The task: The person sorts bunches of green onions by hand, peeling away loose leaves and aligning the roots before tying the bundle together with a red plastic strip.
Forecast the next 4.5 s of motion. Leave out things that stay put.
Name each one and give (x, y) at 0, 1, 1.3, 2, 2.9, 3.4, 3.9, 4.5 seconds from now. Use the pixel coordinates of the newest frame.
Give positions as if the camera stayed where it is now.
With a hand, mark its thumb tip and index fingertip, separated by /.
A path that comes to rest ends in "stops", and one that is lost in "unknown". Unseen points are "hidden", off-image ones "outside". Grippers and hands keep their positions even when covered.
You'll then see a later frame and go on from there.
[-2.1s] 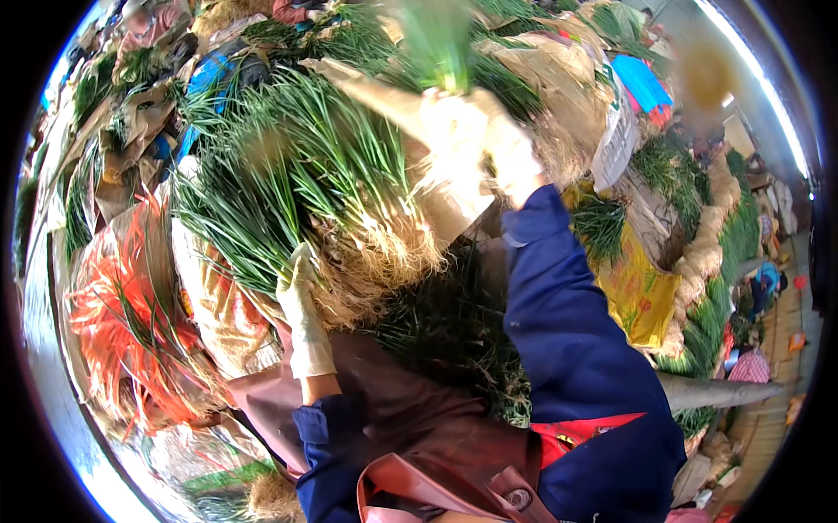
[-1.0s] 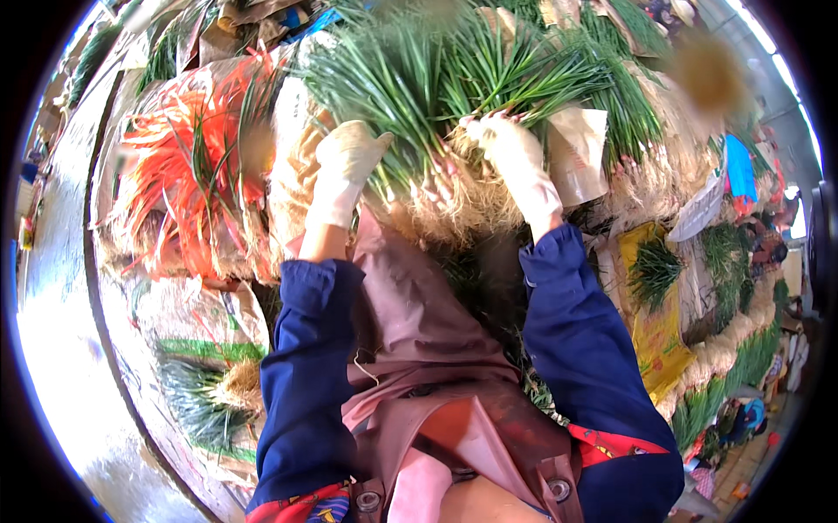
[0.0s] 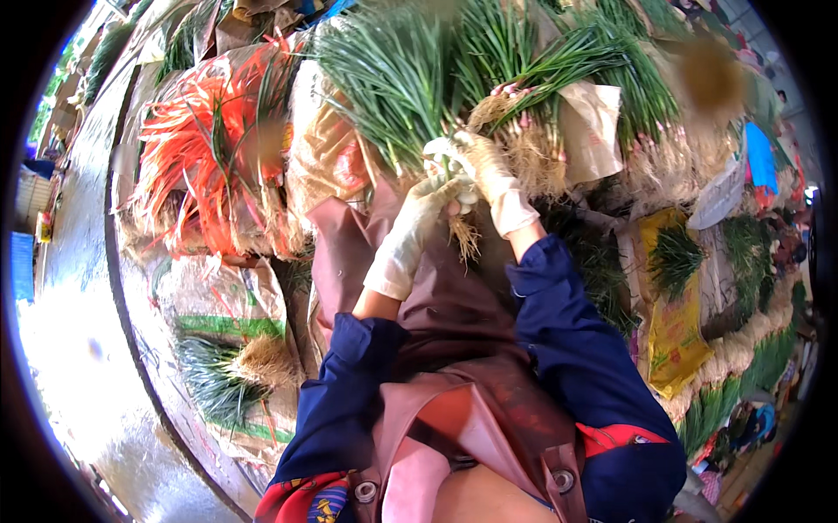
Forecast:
bunch of green onions: (445, 163) (421, 141) (406, 156) (335, 169) (419, 156) (443, 146) (425, 177) (447, 160)
left hand: (452, 182)/(464, 180) (447, 141)/(454, 141) (422, 170)/(429, 171) (350, 176)/(382, 164) (459, 160)/(468, 153) (470, 141)/(478, 145) (442, 186)/(455, 183) (486, 171)/(487, 175)
right hand: (445, 143)/(443, 142) (456, 164)/(465, 158) (425, 129)/(412, 145) (531, 143)/(520, 156) (516, 99)/(515, 86) (508, 103)/(521, 86) (491, 183)/(489, 187) (492, 159)/(491, 161)

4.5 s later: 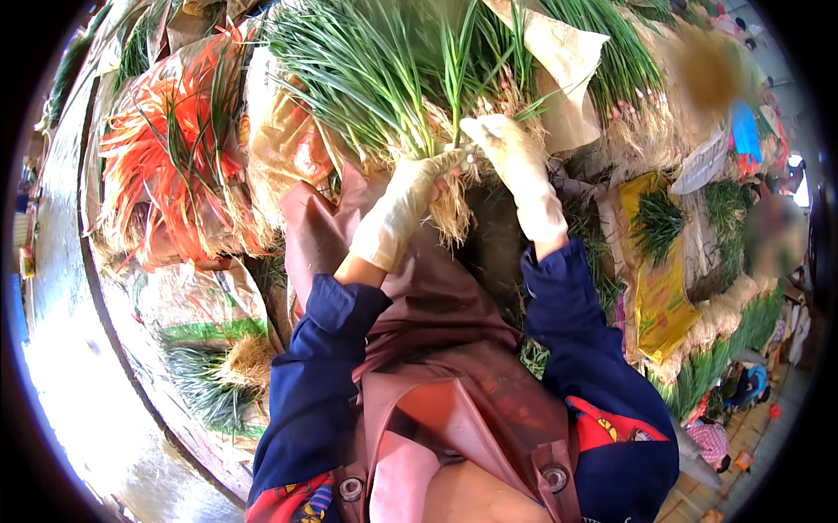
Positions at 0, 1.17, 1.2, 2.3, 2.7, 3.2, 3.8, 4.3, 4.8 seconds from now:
bunch of green onions: (422, 137) (393, 171) (393, 172) (392, 186) (381, 193) (349, 218) (372, 154) (359, 171) (332, 167)
left hand: (465, 148)/(466, 151) (431, 191)/(438, 185) (433, 191)/(440, 185) (431, 215)/(437, 213) (417, 220)/(430, 208) (366, 244)/(394, 225) (406, 164)/(412, 165) (383, 179)/(397, 171) (352, 170)/(371, 159)
right hand: (470, 134)/(469, 136) (443, 216)/(450, 209) (444, 218)/(449, 209) (408, 168)/(404, 167) (406, 186)/(398, 188) (477, 192)/(482, 189) (424, 187)/(430, 177) (402, 118)/(399, 127) (391, 126)/(421, 129)

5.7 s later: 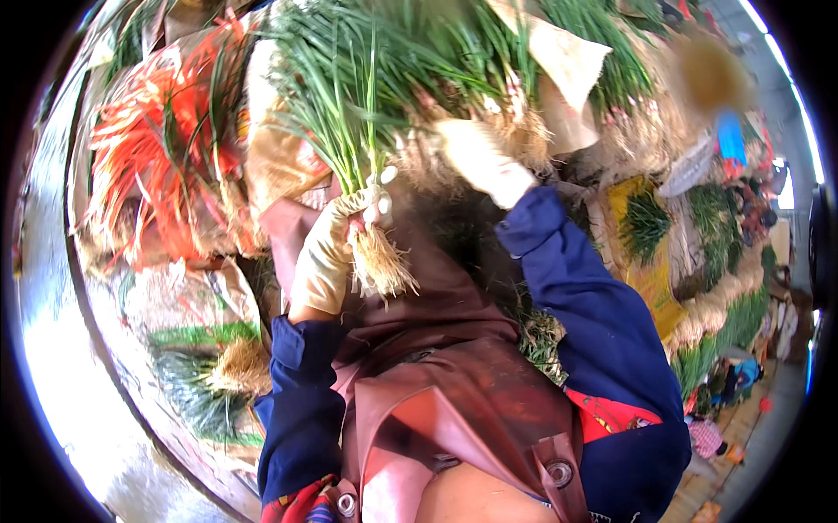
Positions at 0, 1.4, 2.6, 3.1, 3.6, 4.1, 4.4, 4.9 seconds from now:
bunch of green onions: (356, 170) (325, 198) (336, 187) (365, 167) (320, 194) (360, 168) (363, 169) (348, 170)
left hand: (367, 188)/(384, 177) (346, 213)/(366, 209) (355, 195)/(366, 180) (396, 175)/(404, 170) (332, 208)/(356, 186) (386, 166)/(397, 163) (395, 176)/(403, 172) (367, 180)/(376, 166)
right hand: (438, 142)/(434, 144) (484, 228)/(499, 224) (430, 172)/(442, 162) (394, 154)/(399, 156) (461, 225)/(470, 214) (387, 192)/(394, 176) (385, 159)/(369, 123) (408, 81)/(409, 90)

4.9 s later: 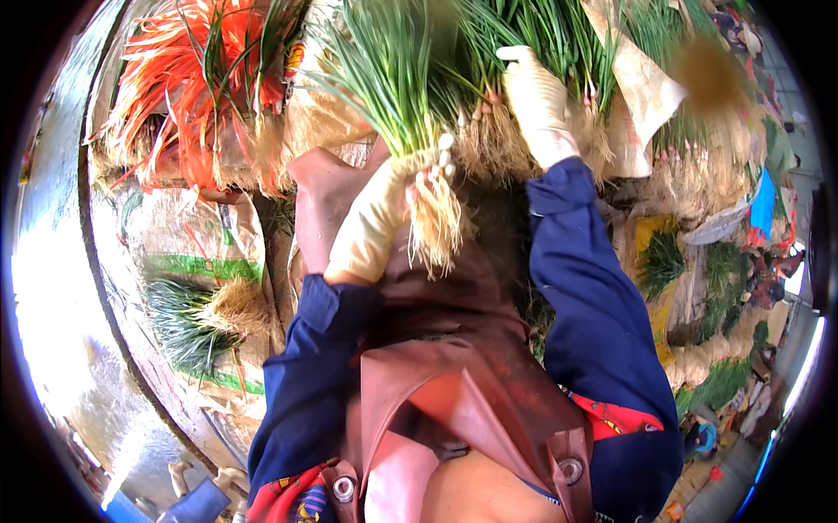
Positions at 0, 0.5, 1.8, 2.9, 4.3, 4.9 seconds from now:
bunch of green onions: (412, 133) (420, 128) (367, 142) (328, 161) (344, 171) (311, 181)
left hand: (430, 149)/(442, 137) (442, 139)/(460, 131) (387, 152)/(399, 146) (343, 174)/(354, 170) (358, 186)/(374, 173) (321, 191)/(338, 170)
right hand: (496, 63)/(494, 71) (468, 128)/(468, 132) (446, 112)/(442, 119) (405, 135)/(403, 144) (418, 179)/(414, 173) (408, 177)/(406, 180)

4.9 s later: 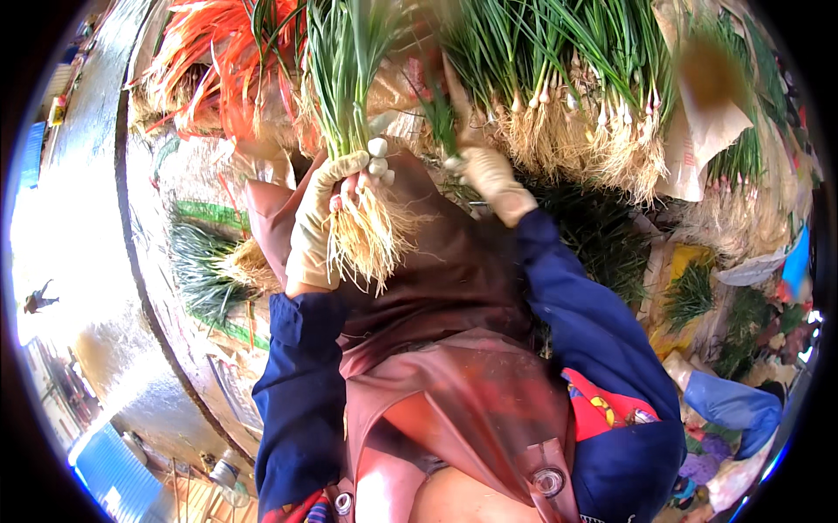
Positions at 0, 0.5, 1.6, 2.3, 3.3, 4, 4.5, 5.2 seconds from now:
bunch of green onions: (348, 141) (411, 147) (406, 143) (415, 140) (437, 153) (421, 145) (405, 141) (397, 132)
left hand: (357, 153)/(380, 134) (434, 163)/(452, 149) (421, 161)/(443, 138) (435, 152)/(464, 138) (454, 172)/(470, 164) (433, 166)/(454, 157) (417, 159)/(437, 147) (408, 150)/(440, 129)
right hand: (454, 154)/(452, 157) (460, 94)/(450, 107) (512, 81)/(528, 89) (570, 106)/(564, 105) (487, 129)/(485, 140) (639, 130)/(627, 113) (657, 61)/(654, 57) (583, 163)/(582, 146)

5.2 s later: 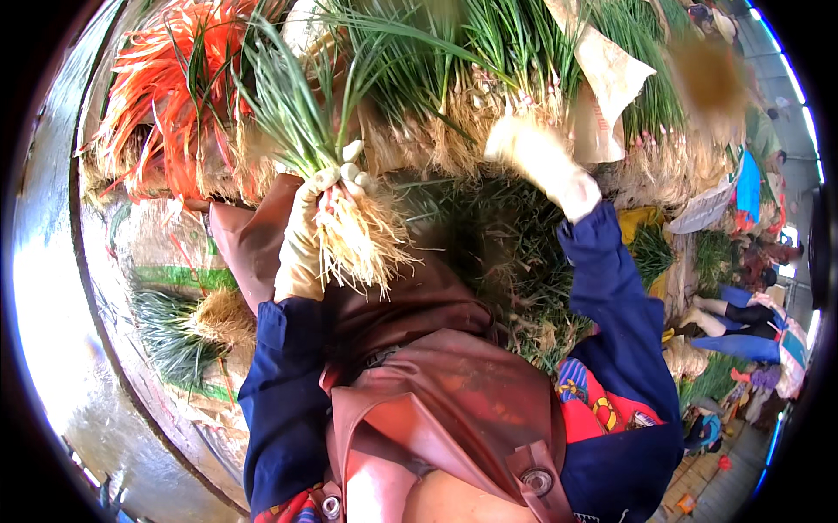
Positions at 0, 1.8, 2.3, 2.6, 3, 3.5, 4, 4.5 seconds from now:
bunch of green onions: (321, 160) (340, 179) (371, 164) (366, 163) (365, 170) (387, 181) (382, 191) (366, 187)
left hand: (333, 172)/(358, 150) (353, 192)/(374, 172) (390, 179)/(410, 169) (376, 176)/(394, 154) (383, 184)/(403, 167) (410, 196)/(431, 184) (403, 204)/(425, 197) (371, 214)/(393, 192)
right hand: (496, 154)/(494, 140) (444, 127)/(456, 128) (414, 186)/(410, 182) (501, 132)/(498, 138) (499, 97)/(510, 101) (485, 142)/(494, 148) (418, 139)/(437, 146) (470, 160)/(463, 163)

